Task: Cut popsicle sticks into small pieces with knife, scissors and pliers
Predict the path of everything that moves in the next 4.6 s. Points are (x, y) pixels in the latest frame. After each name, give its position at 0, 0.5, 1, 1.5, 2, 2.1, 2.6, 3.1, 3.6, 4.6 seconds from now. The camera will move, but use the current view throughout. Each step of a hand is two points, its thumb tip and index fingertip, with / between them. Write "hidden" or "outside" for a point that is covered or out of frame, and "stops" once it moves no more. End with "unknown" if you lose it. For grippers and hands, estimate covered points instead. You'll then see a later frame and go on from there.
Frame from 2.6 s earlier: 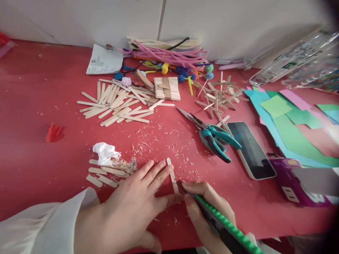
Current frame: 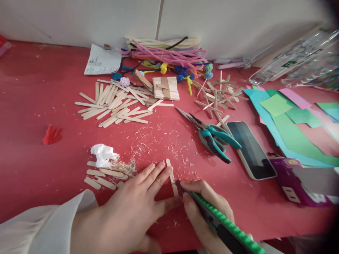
green and black utility knife: (220, 223) (222, 219) (240, 225) (236, 229) (223, 230) (223, 229) (232, 226) (220, 223) (222, 222) (220, 228)
left hand: outside/(183, 192) (166, 247)/(183, 191) outside/(183, 193) stops
right hand: (186, 192)/(181, 194) (186, 189)/(180, 193) (191, 190)/(188, 189) (191, 191)/(184, 188) (185, 191)/(177, 190) (183, 189)/(176, 189) (194, 190)/(186, 187) (186, 188)/(179, 186) (188, 188)/(180, 185) (189, 193)/(181, 189)

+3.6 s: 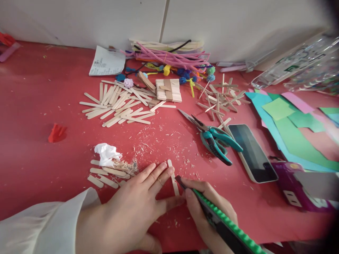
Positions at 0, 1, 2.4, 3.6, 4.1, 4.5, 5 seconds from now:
green and black utility knife: (222, 223) (221, 229) (220, 226) (217, 229) (222, 227) (221, 226) (219, 228)

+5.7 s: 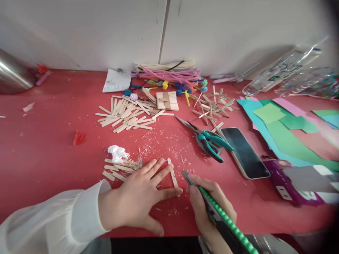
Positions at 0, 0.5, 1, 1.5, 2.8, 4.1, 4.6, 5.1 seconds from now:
green and black utility knife: (221, 219) (224, 228) (216, 217) (223, 209) (234, 224) (223, 221) (216, 212) (221, 187)
wooden popsicle stick: (173, 175) (180, 190) (183, 199) (183, 199) (175, 184) (172, 174) stops
left hand: (169, 238)/(183, 189) (171, 224)/(179, 190) (164, 198)/(172, 184) (158, 187)/(159, 191) (171, 230)/(177, 188) (176, 240)/(180, 189) (172, 235)/(181, 187) (181, 234)/(182, 186)
right hand: (192, 185)/(188, 178) (190, 188)/(183, 185) (186, 187)/(180, 186) (187, 182)/(180, 181) (197, 191)/(195, 189) (188, 188)/(179, 180) (182, 184)/(172, 179) (191, 172)/(183, 175)

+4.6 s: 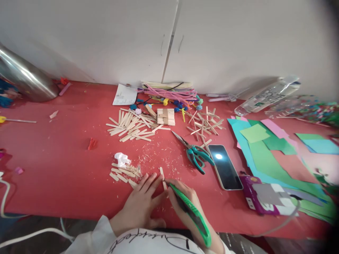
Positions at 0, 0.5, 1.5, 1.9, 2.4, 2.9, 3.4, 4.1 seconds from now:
green and black utility knife: (191, 210) (198, 193) (197, 202) (199, 203) (193, 216) (195, 215) (197, 201) (192, 203)
left hand: (160, 226)/(171, 190) (167, 225)/(171, 189) (162, 222)/(172, 190) (162, 222)/(171, 190) (161, 223)/(170, 190) (161, 224)/(170, 191) (160, 220)/(172, 189) (160, 218)/(171, 189)
right hand: (170, 188)/(163, 184) (178, 180)/(173, 181) (174, 184)/(169, 183) (177, 184)/(173, 183) (172, 190)/(166, 187) (172, 189)/(167, 188) (176, 183)/(171, 183) (172, 186)/(167, 185)

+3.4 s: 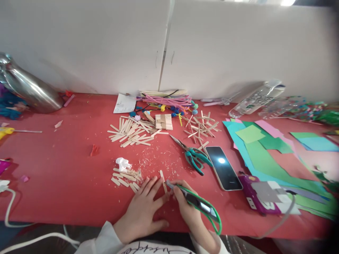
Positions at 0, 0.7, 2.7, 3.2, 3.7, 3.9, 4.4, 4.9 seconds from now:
wooden popsicle stick: (164, 183) (163, 182) (164, 183) (163, 182) (163, 178) stops
left hand: (163, 224)/(173, 192) (162, 223)/(172, 191) (162, 198)/(166, 187) (164, 200)/(173, 189) (162, 223)/(169, 186) (162, 220)/(170, 186) (164, 213)/(169, 185) (164, 212)/(168, 185)

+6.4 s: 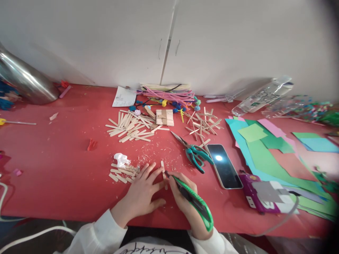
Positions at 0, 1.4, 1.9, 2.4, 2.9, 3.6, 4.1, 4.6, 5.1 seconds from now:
green and black utility knife: (193, 198) (194, 200) (194, 184) (195, 188) (193, 198) (191, 200) (193, 203) (195, 202) (198, 204)
right hand: (171, 176)/(167, 175) (171, 179)/(168, 175) (170, 174)/(168, 176) (173, 173)/(171, 177) (171, 176)/(170, 177) (171, 180)/(168, 180) (172, 182)/(170, 181) (173, 180)/(171, 181) (175, 181)/(174, 183)

